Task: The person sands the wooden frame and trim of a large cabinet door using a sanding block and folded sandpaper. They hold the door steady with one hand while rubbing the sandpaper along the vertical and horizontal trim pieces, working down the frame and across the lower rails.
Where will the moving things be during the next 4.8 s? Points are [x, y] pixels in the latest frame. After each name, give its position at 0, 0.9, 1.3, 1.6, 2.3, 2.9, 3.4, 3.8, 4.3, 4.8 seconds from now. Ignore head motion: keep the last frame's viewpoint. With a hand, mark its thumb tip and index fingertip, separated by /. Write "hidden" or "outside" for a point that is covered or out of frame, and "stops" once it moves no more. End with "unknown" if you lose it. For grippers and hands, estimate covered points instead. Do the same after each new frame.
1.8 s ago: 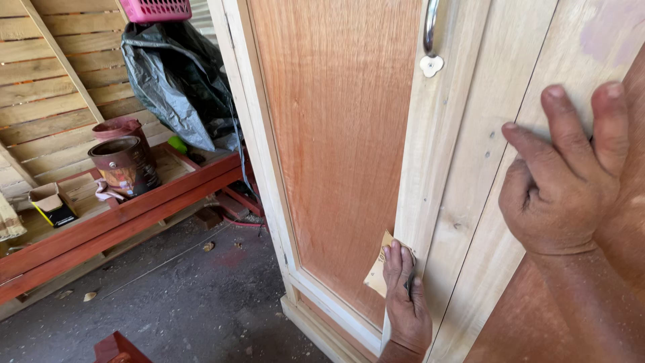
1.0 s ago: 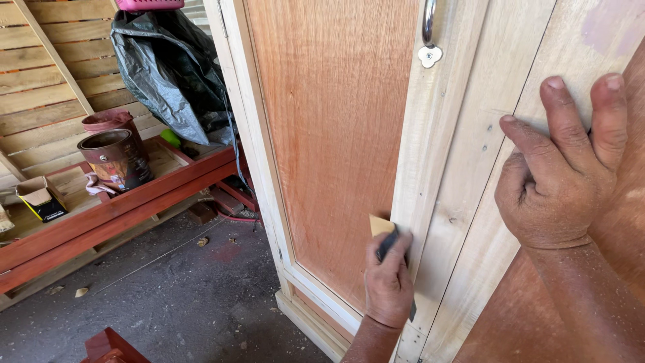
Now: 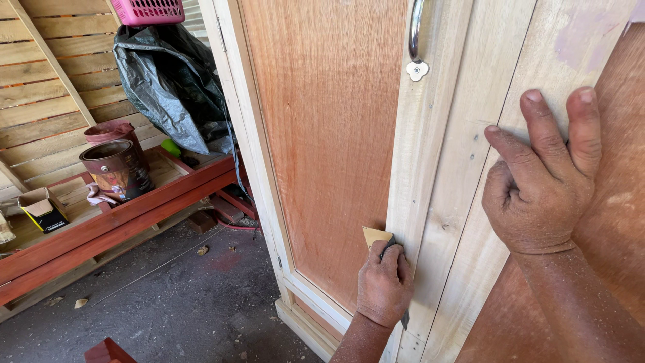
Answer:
tan and dark gray sandpaper sheet: [381, 242] [381, 242] [383, 242] [382, 240] [382, 242] [392, 255] [406, 277] [409, 283] [415, 288] [414, 289]

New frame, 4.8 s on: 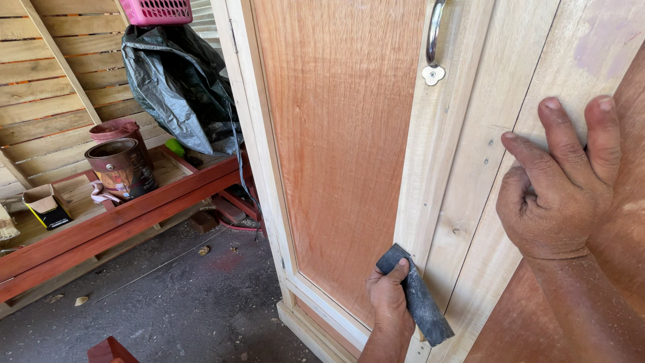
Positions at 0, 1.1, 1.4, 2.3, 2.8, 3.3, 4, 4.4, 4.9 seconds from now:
tan and dark gray sandpaper sheet: [417, 293] [409, 280] [401, 281] [409, 286] [404, 260] [399, 299] [399, 225] [396, 258] [393, 250]
left hand: [403, 260]/[403, 261] [403, 260]/[400, 257] [404, 268]/[401, 261] [404, 262]/[402, 260] [404, 246]/[399, 240] [396, 277]/[394, 274] [412, 230]/[409, 222] [428, 260]/[435, 246] [430, 256]/[440, 237]
right hand: [533, 161]/[512, 141] [532, 155]/[507, 141] [534, 157]/[509, 142] [535, 156]/[509, 141] [528, 155]/[505, 141] [525, 156]/[501, 141] [527, 157]/[504, 143] [517, 154]/[500, 143] [519, 157]/[493, 148]

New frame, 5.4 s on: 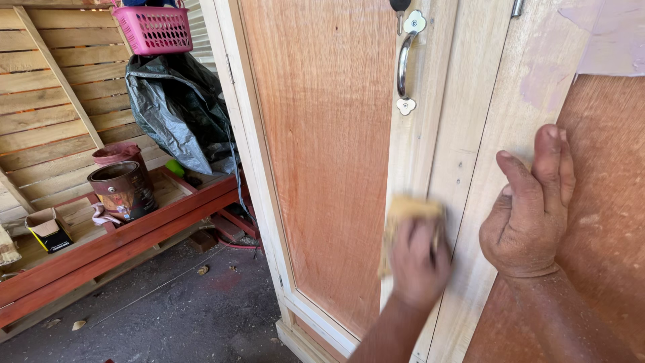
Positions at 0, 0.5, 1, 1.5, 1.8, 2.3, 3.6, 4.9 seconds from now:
tan and dark gray sandpaper sheet: [408, 224] [458, 163] [482, 131] [494, 132] [447, 275] [520, 230] [529, 250] [516, 276]
left hand: [438, 235]/[439, 214] [501, 187]/[504, 149] [538, 181]/[549, 126] [536, 180]/[556, 127] [482, 308]/[505, 263] [489, 208]/[497, 201] [506, 177]/[522, 136] [495, 179]/[523, 138]
right hand: [516, 179]/[504, 158] [589, 168]/[579, 151] [589, 184]/[600, 150] [630, 191]/[605, 148] [584, 209]/[563, 197] [589, 231]/[599, 190] [534, 231]/[550, 240] [527, 232]/[533, 236]

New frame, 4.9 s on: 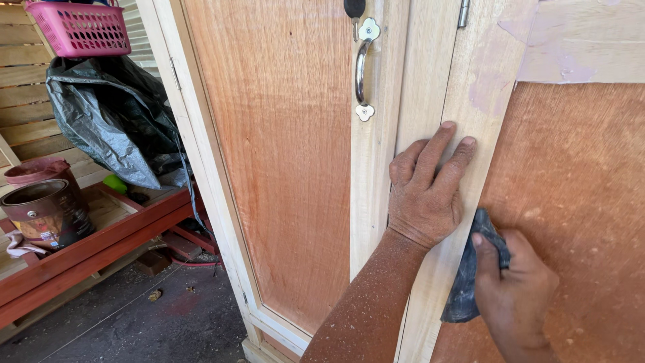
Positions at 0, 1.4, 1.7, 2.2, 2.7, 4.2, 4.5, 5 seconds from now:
tan and dark gray sandpaper sheet: [471, 268] [467, 265] [455, 310] [451, 324] [442, 354] [443, 354] [458, 316] [453, 325]
left hand: [447, 179]/[468, 141] [488, 180]/[481, 139] [475, 172]/[491, 139] [467, 215]/[471, 173] [466, 211]/[472, 171] [469, 208]/[476, 170] stops
right hand: [477, 226]/[483, 229] [479, 241]/[491, 246] [463, 278]/[474, 281] [456, 290]/[466, 290] [448, 322]/[458, 314] [453, 318]/[465, 313] [466, 291]/[480, 300] [464, 300]/[474, 302]

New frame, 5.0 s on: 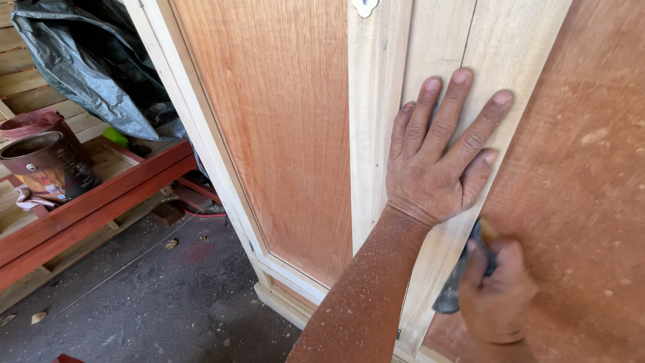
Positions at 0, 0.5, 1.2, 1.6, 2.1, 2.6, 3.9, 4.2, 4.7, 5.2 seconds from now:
tan and dark gray sandpaper sheet: [463, 270] [461, 269] [441, 320] [450, 296] [458, 282] [462, 279] outside outside outside [428, 359]
left hand: [494, 144]/[505, 97] [491, 144]/[502, 97] [491, 139]/[506, 96] [496, 138]/[510, 94] [495, 139]/[511, 94] [495, 134]/[512, 92] [514, 228]/[499, 177] [510, 229]/[494, 175] [509, 227]/[495, 174] [508, 223]/[494, 169]
right hand: [476, 246]/[487, 248] [473, 245]/[486, 244] [450, 284]/[460, 282] [461, 269]/[475, 272] [473, 256]/[485, 260] [476, 262]/[487, 266] [438, 344]/[436, 339] [440, 347]/[440, 341] outside/[446, 360] [448, 334]/[449, 332]

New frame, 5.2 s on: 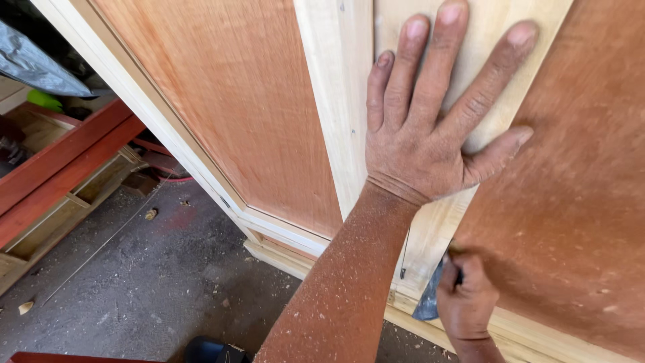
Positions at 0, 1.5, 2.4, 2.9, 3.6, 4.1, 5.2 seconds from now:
tan and dark gray sandpaper sheet: [433, 288] [431, 307] [448, 264] [432, 297] [432, 335] [427, 324] [436, 318]
right hand: [452, 261]/[453, 259] [439, 271]/[442, 272] [471, 243]/[475, 248] [444, 265]/[446, 266] [452, 303]/[459, 300] [435, 294]/[441, 280] [438, 284]/[435, 276]

